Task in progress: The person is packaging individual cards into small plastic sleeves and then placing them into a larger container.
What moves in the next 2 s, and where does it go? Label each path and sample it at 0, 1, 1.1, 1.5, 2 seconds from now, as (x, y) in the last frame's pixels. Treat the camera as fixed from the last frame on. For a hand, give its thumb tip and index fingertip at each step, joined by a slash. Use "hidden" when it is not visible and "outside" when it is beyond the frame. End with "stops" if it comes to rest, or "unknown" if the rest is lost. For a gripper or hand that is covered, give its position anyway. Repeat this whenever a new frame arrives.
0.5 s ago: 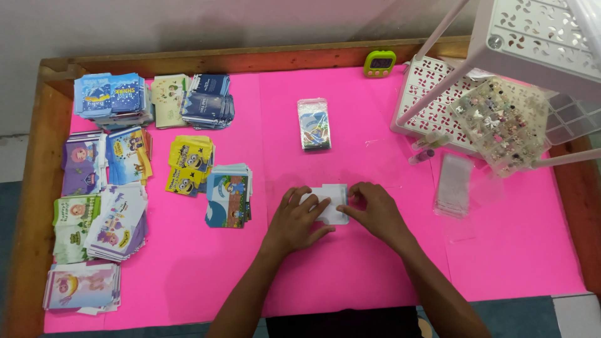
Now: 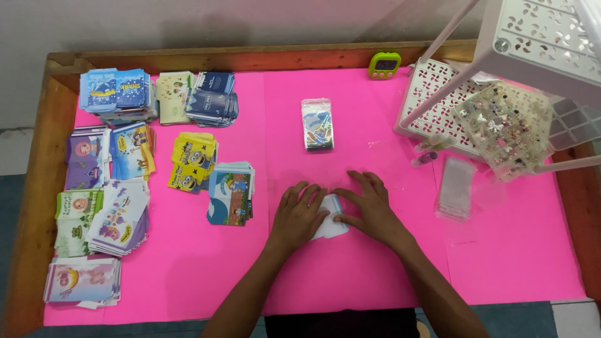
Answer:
left hand: (327, 209)/(325, 193) (325, 213)/(321, 208) (325, 214)/(321, 208) (328, 214)/(322, 211) (327, 215)/(322, 206)
right hand: (335, 217)/(335, 191) (341, 196)/(342, 194) (339, 188)/(342, 186) (324, 201)/(333, 211) (342, 201)/(351, 208)

